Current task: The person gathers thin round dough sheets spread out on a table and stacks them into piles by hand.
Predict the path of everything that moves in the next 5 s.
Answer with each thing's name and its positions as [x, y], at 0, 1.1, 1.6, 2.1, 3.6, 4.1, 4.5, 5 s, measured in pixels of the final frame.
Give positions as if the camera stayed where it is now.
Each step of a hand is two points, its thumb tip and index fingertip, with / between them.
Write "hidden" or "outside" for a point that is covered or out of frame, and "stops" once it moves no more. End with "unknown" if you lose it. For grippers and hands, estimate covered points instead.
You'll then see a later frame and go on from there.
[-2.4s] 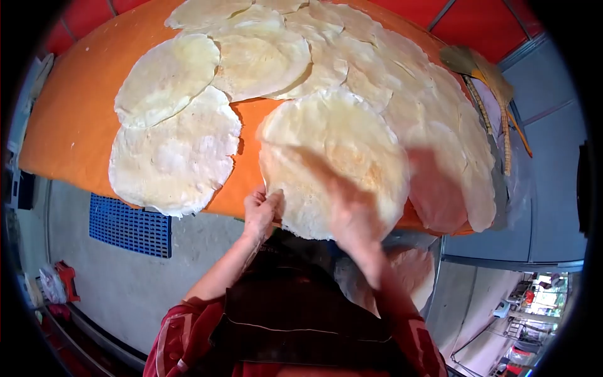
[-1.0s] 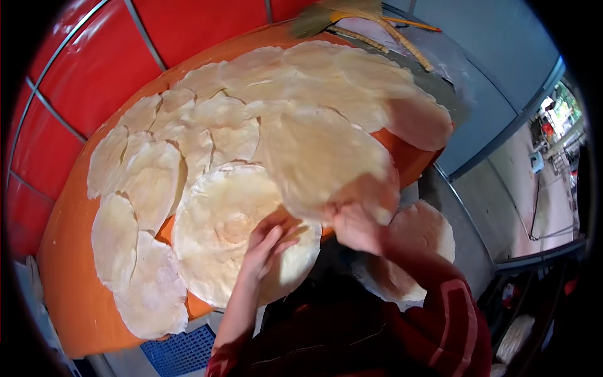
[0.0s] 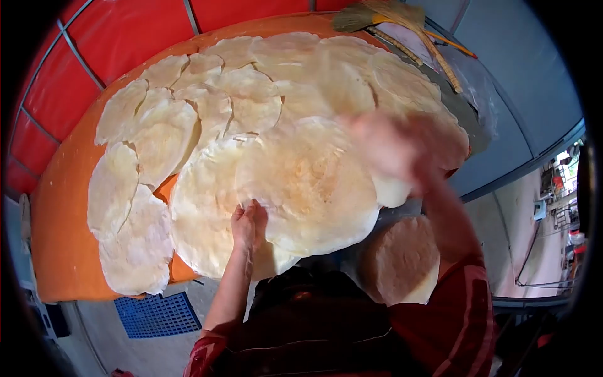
stack of round dough sheets: [221, 212] [221, 212] [231, 210] [242, 208] [243, 207] [242, 201] [239, 203] [212, 225]
thin round dough sheet: [339, 85] [306, 179] [212, 194] [230, 205] hidden hidden hidden hidden
thin round dough sheet: hidden hidden [309, 122] [309, 122] [309, 122] [309, 122] [309, 122] [297, 131]
left hand: [250, 202]/[252, 200] [243, 197]/[252, 198] [172, 218]/[176, 212] [193, 251]/[170, 247] [191, 258]/[181, 246] [190, 251]/[189, 245] [227, 267]/[213, 263] [164, 264]/[160, 259]
right hand: [346, 145]/[345, 138] [300, 243]/[295, 222] [271, 256]/[264, 242] [279, 263]/[267, 249] [277, 161]/[280, 137] [263, 155]/[268, 132] [269, 153]/[270, 139] [319, 173]/[302, 154]

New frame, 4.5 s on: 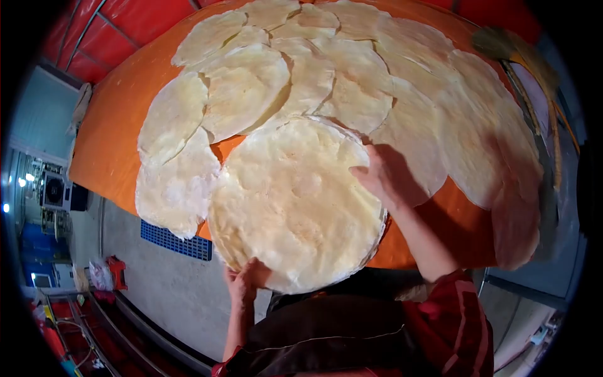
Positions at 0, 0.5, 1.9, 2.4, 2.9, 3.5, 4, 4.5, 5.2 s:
stack of round dough sheets: [297, 203] [259, 201] [254, 202] [262, 202] [257, 199] stops
thin round dough sheet: [413, 139] [394, 149] [247, 203] [257, 204] hidden hidden hidden hidden hidden
thin round dough sheet: [473, 146] [473, 146] [473, 146] [473, 146] [489, 152] [448, 205] [457, 217] [456, 208] [388, 196]
left hand: [253, 261]/[242, 249] [194, 223]/[193, 215] [201, 245]/[204, 254] [214, 248]/[217, 246] [179, 253]/[183, 252] [392, 223]/[390, 206] [397, 228]/[407, 213] [362, 207]/[369, 204] [360, 205]/[359, 207]
right hand: [353, 167]/[363, 148] [394, 217]/[387, 190] [283, 259]/[273, 247] [294, 275]/[284, 252] [472, 194]/[478, 180] [397, 260]/[402, 243] [417, 234]/[416, 233] [436, 226]/[440, 215] [415, 266]/[421, 251]

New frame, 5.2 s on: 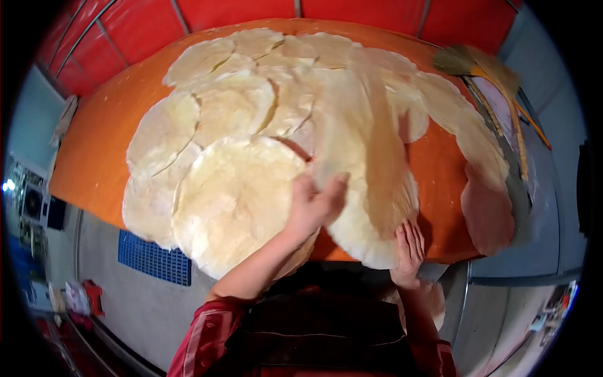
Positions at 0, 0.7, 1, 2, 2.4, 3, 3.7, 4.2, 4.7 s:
thin round dough sheet: [366, 170] [232, 207] [253, 207] hidden hidden hidden hidden hidden hidden
thin round dough sheet: [487, 212] [487, 212] [487, 212] [400, 204] [402, 200] [357, 196] [357, 187] hidden hidden
thin round dough sheet: [479, 146] [479, 146] [479, 146] [485, 150] [484, 149] [417, 196] [417, 202] [395, 201] [389, 204]
left hand: [345, 179]/[344, 182] [199, 254]/[201, 250] [201, 253]/[203, 244] [371, 211]/[367, 205] [366, 211]/[362, 205] [386, 204]/[385, 202] [389, 195]/[393, 199] [344, 147]/[347, 161] [345, 173]/[347, 159]
right hand: [397, 242]/[399, 228] [292, 287]/[278, 248] [441, 218]/[448, 208] [473, 174]/[479, 166] [480, 157]/[478, 156] [409, 222]/[407, 211] [400, 225]/[403, 215] [360, 234]/[360, 215] [442, 218]/[461, 218]

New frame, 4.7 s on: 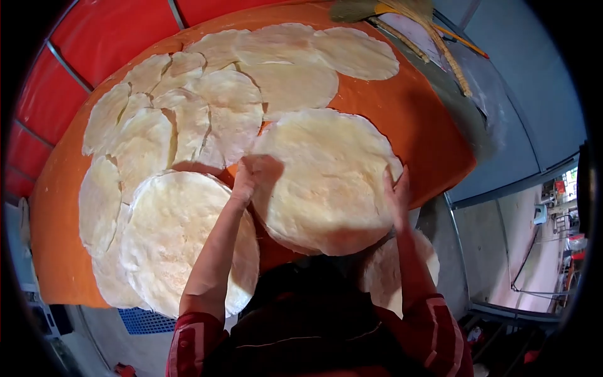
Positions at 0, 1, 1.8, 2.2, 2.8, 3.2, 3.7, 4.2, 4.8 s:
stack of round dough sheets: [187, 240] [187, 240] [178, 257] [175, 266] [179, 255] [188, 250] [226, 236] [362, 154] [65, 299]
thin round dough sheet: [322, 181] [327, 179] [156, 263] [164, 271] [168, 263] hidden hidden hidden hidden
left hand: [260, 173]/[257, 158] [254, 171]/[244, 163] [133, 293]/[120, 285] [160, 306]/[153, 310] [163, 299]/[165, 293] [179, 314]/[172, 297] [151, 295]/[146, 271] [314, 171]/[305, 167] [264, 182]/[250, 181]
right hand: [384, 175]/[406, 165] [388, 178]/[396, 172] [243, 189]/[237, 171] [222, 208]/[221, 197] [202, 202]/[206, 189] [214, 216]/[210, 191] [269, 187]/[264, 165] [419, 151]/[416, 151] [441, 125]/[446, 121]

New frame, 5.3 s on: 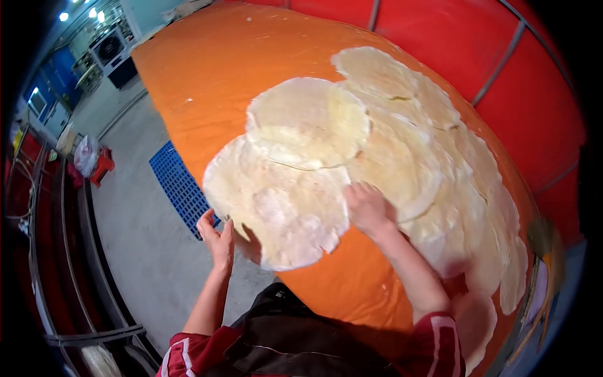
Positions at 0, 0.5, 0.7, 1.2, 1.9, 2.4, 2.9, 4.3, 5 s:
thin round dough sheet: [278, 203] [243, 217] [233, 231] hidden hidden hidden hidden hidden hidden
thin round dough sheet: [307, 123] [287, 156] [270, 191] [262, 193] [273, 191] hidden hidden hidden hidden
thin round dough sheet: [396, 165] [396, 165] [396, 165] [396, 165] [375, 84] [273, 191] [278, 195] [259, 184] [259, 184]
thin round dough sheet: hidden hidden hidden hidden [387, 176] [387, 176] [406, 176] [373, 230] hidden
thin round dough sheet: hidden hidden hidden hidden hidden hidden hidden [497, 200] [363, 235]
stack of round dough sheets: hidden hidden hidden [258, 192] [273, 191] [273, 193] [278, 195] [259, 184] [259, 184]
left hand: [229, 221]/[211, 211] [213, 217]/[214, 214] [208, 214]/[217, 214] [216, 218]/[219, 209] [203, 196]/[193, 182] [206, 193]/[210, 191] [214, 203]/[203, 188] [300, 228]/[303, 224] [312, 216]/[311, 205]
right hand: [352, 201]/[351, 197] [268, 201]/[265, 201] [259, 213]/[250, 205] [233, 225]/[240, 209] [381, 103]/[378, 98] [259, 249]/[254, 229] [403, 216]/[405, 205] [572, 181]/[570, 177] [318, 278]/[325, 256]

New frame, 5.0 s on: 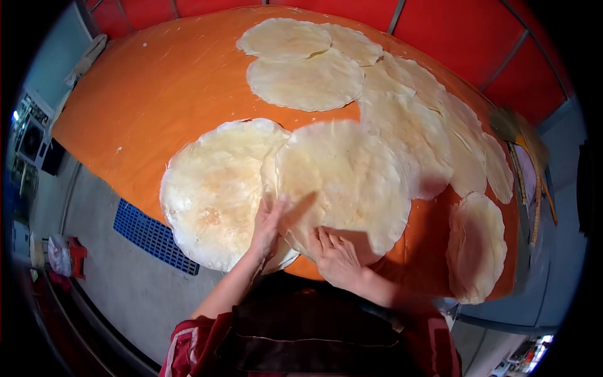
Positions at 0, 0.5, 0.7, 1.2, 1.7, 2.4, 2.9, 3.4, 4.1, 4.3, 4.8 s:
thin round dough sheet: [341, 193] [237, 163] [230, 201] [237, 198] hidden hidden hidden hidden hidden hidden hidden
stack of round dough sheets: [219, 196] [232, 200] [237, 202] [237, 198] [230, 202] [220, 205] [223, 202] [264, 147] [276, 188] [262, 190] [260, 181]
left hand: [284, 200]/[278, 190] [209, 204]/[181, 174] [190, 243]/[168, 238] [198, 240]/[194, 236] [197, 245]/[192, 236] [203, 249]/[187, 231] [191, 244]/[184, 227] [203, 210]/[202, 194] [215, 207]/[209, 199] [195, 195]/[188, 187] [198, 210]/[181, 199]
right hand: [321, 254]/[315, 231] [290, 223]/[277, 206] [269, 247]/[257, 237] [296, 232]/[281, 224] [289, 240]/[269, 225] [227, 258]/[212, 239] [220, 265]/[207, 239] [359, 116]/[347, 97] [344, 192]/[346, 186] [339, 198]/[338, 194] [319, 141]/[326, 135]

